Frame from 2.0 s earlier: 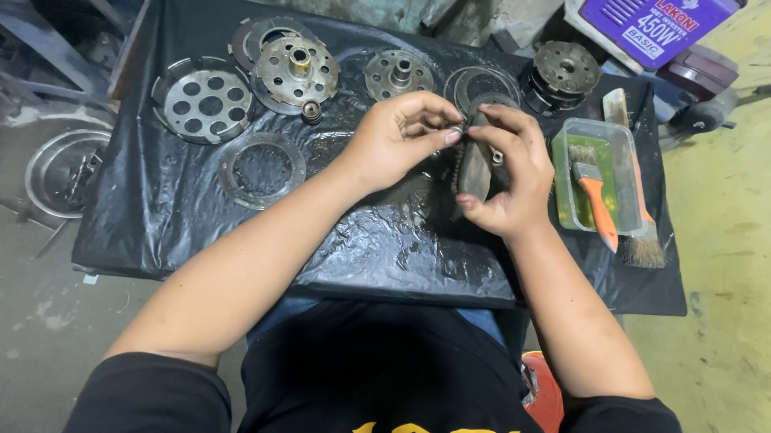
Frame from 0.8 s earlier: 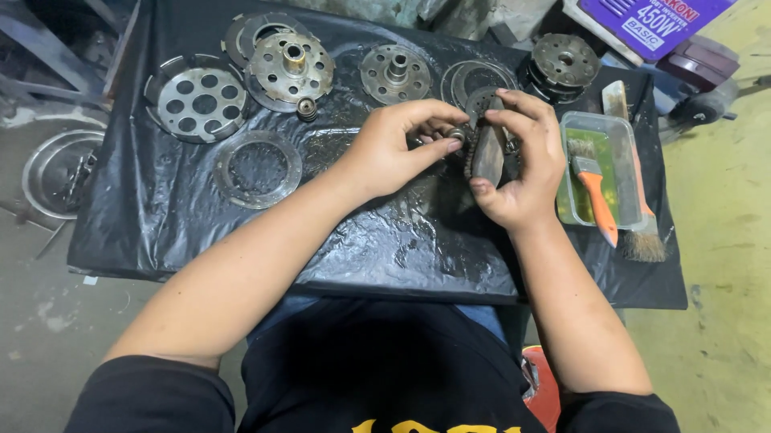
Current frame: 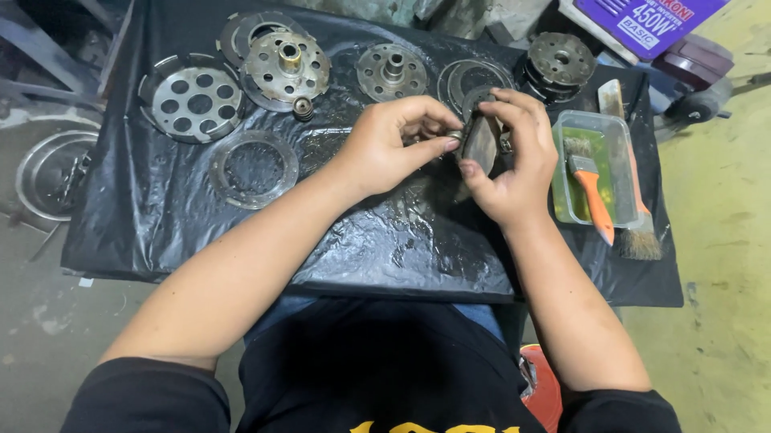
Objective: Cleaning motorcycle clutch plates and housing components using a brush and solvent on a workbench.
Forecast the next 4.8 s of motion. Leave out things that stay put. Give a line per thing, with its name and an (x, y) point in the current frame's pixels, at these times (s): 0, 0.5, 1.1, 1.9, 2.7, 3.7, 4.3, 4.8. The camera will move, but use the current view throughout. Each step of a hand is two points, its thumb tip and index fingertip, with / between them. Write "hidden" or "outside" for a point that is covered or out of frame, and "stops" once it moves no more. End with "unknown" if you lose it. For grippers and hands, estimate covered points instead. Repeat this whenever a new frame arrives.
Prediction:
wooden scrub brush: (478, 140) (479, 149) (485, 136) (480, 137) (465, 150) (462, 145) (460, 149) (460, 142)
small metal clutch spring: (454, 135) (455, 140) (457, 138) (450, 120) (449, 128) (448, 121) stops
left hand: (455, 143)/(462, 121) (455, 147)/(462, 127) (453, 146)/(460, 126) (443, 122)/(458, 104) (449, 136)/(456, 113) (447, 131)/(448, 109) stops
right hand: (459, 167)/(485, 110) (454, 188)/(489, 110) (459, 161)/(509, 97) (463, 159)/(495, 100) (443, 182)/(473, 117) (426, 181)/(470, 118) (423, 186)/(474, 121) (424, 175)/(471, 115)

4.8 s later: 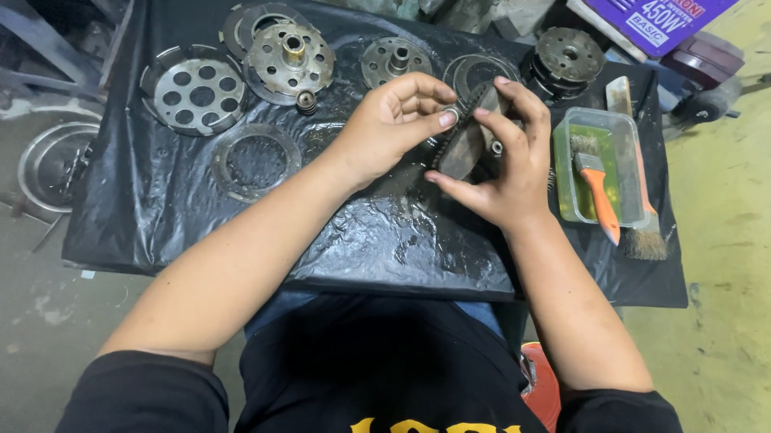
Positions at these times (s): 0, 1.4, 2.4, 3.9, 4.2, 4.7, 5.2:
wooden scrub brush: (466, 138) (457, 149) (475, 135) (459, 167) (477, 144) (468, 145) (501, 123)
small metal clutch spring: (452, 114) (447, 114) (452, 125) (447, 125) (453, 123) (455, 116) (461, 133)
left hand: (451, 122)/(451, 99) (449, 123)/(447, 89) (453, 132)/(452, 106) (449, 129)/(457, 85) (451, 125)/(459, 97) (453, 126)/(454, 103) (457, 139)/(464, 115)
right hand: (428, 171)/(478, 111) (420, 184)/(468, 113) (432, 167)/(495, 98) (427, 211)/(465, 124) (437, 181)/(497, 101) (430, 180)/(482, 108) (459, 147)/(533, 78)

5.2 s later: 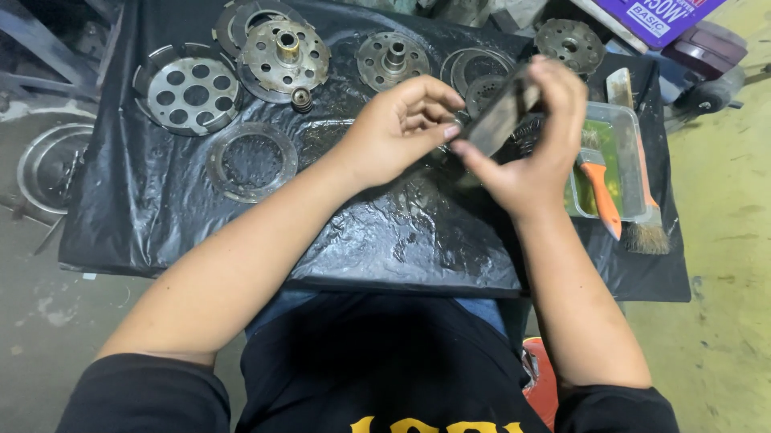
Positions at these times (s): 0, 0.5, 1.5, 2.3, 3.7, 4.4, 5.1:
wooden scrub brush: (498, 117) (472, 135) (482, 125) (476, 126) (472, 129) (465, 136) (462, 135)
small metal clutch spring: (458, 127) (448, 125) (453, 126) (449, 118) (446, 116) stops
left hand: (454, 134)/(461, 110) (453, 138)/(463, 96) (449, 139)/(466, 105) (445, 129)/(462, 92) (438, 125)/(461, 91) (438, 127)/(461, 86) (436, 129)/(463, 93)
right hand: (455, 142)/(530, 70) (442, 171)/(498, 85) (447, 161)/(519, 77) (445, 154)/(519, 64) (440, 162)/(507, 76) (434, 178)/(496, 85) (433, 169)/(494, 78)

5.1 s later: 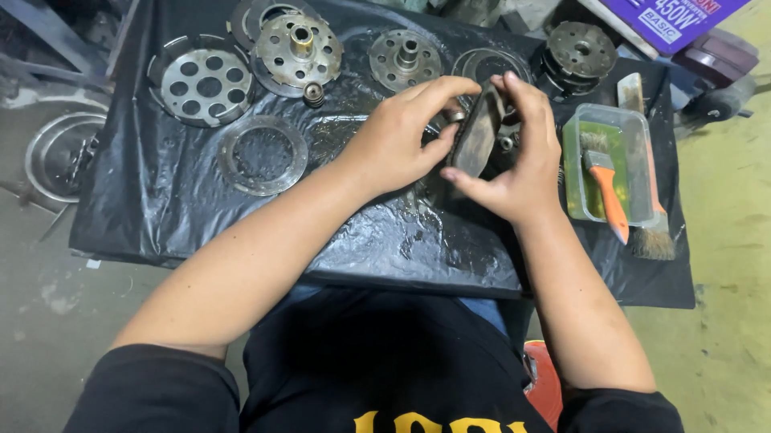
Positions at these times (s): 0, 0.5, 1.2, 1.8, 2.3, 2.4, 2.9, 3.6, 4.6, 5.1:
wooden scrub brush: (475, 135) (477, 134) (480, 134) (473, 147) (475, 147) (466, 158) (466, 161) (474, 139) stops
small metal clutch spring: (455, 114) (453, 113) (452, 111) (445, 111) (444, 119) (441, 117) (442, 124) (451, 117) hidden hidden
left hand: (448, 129)/(477, 94) (450, 128)/(473, 90) (448, 127)/(471, 92) (443, 128)/(467, 87) (444, 132)/(468, 86) (437, 136)/(467, 84) (431, 136)/(467, 88) (439, 131)/(469, 92) (360, 60)/(370, 37) (312, 90)/(320, 75)
right hand: (443, 168)/(508, 80) (444, 172)/(504, 85) (445, 171)/(507, 83) (451, 194)/(496, 95) (454, 190)/(505, 85) (444, 206)/(486, 103) (444, 208)/(491, 93) (450, 167)/(509, 76) stops

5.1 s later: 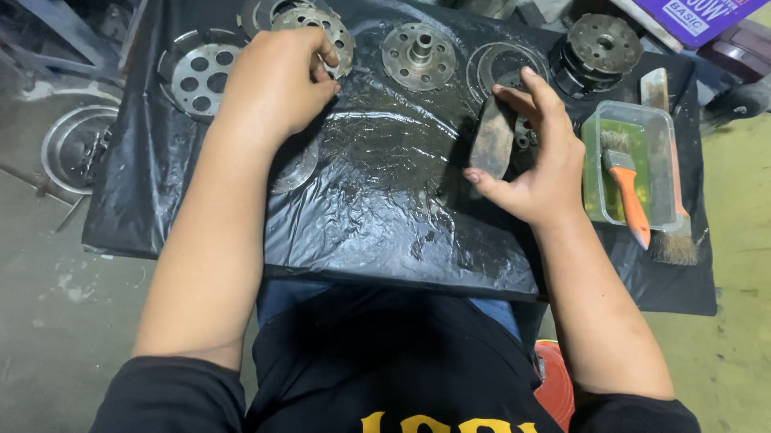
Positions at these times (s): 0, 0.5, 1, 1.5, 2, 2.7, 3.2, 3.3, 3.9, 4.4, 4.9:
wooden scrub brush: (492, 138) (496, 137) (496, 137) (493, 138) (493, 140) (497, 138) (497, 138) (498, 138) (495, 138) (575, 111) (568, 113)
small metal clutch spring: hidden (314, 125) (314, 125) (316, 120) (315, 107) (332, 124) (335, 123) (335, 122) (314, 105) (318, 81) (327, 80)
left hand: (323, 85)/(331, 69) (307, 69)/(322, 63) (312, 82)/(319, 82) (303, 132)/(314, 116) (314, 123)/(300, 122) (312, 92)/(317, 102) (337, 138)/(338, 117) (337, 135)/(339, 115) (319, 113)/(306, 97) (327, 91)/(308, 76) (330, 93)/(319, 75)
right hand: (467, 167)/(525, 74) (471, 170)/(531, 77) (472, 171)/(531, 77) (468, 169)/(525, 77) (469, 168)/(526, 79) (472, 170)/(530, 78) (472, 171)/(530, 78) (471, 171)/(529, 78) (471, 171)/(529, 78) (571, 153)/(655, 64) (563, 147)/(645, 65)

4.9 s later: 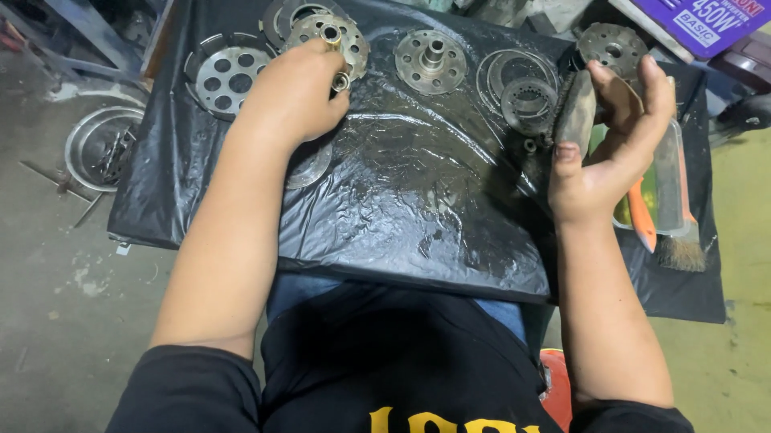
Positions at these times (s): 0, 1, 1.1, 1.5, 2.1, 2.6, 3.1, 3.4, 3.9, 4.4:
wooden scrub brush: (573, 113) (559, 118) (559, 118) (557, 119) stops
left hand: (344, 94)/(334, 77) (352, 106)/(354, 85) (354, 107)/(358, 83) (349, 101)/(350, 79) (339, 100)/(348, 70) (342, 98)/(349, 74) (344, 94)/(346, 65) (333, 86)/(346, 64) (345, 98)/(350, 74) (344, 98)/(344, 73)
right hand: (568, 146)/(648, 67) (549, 153)/(624, 68) (548, 153)/(623, 69) (545, 158)/(619, 69) (541, 159)/(615, 68) (542, 159)/(614, 69) stops

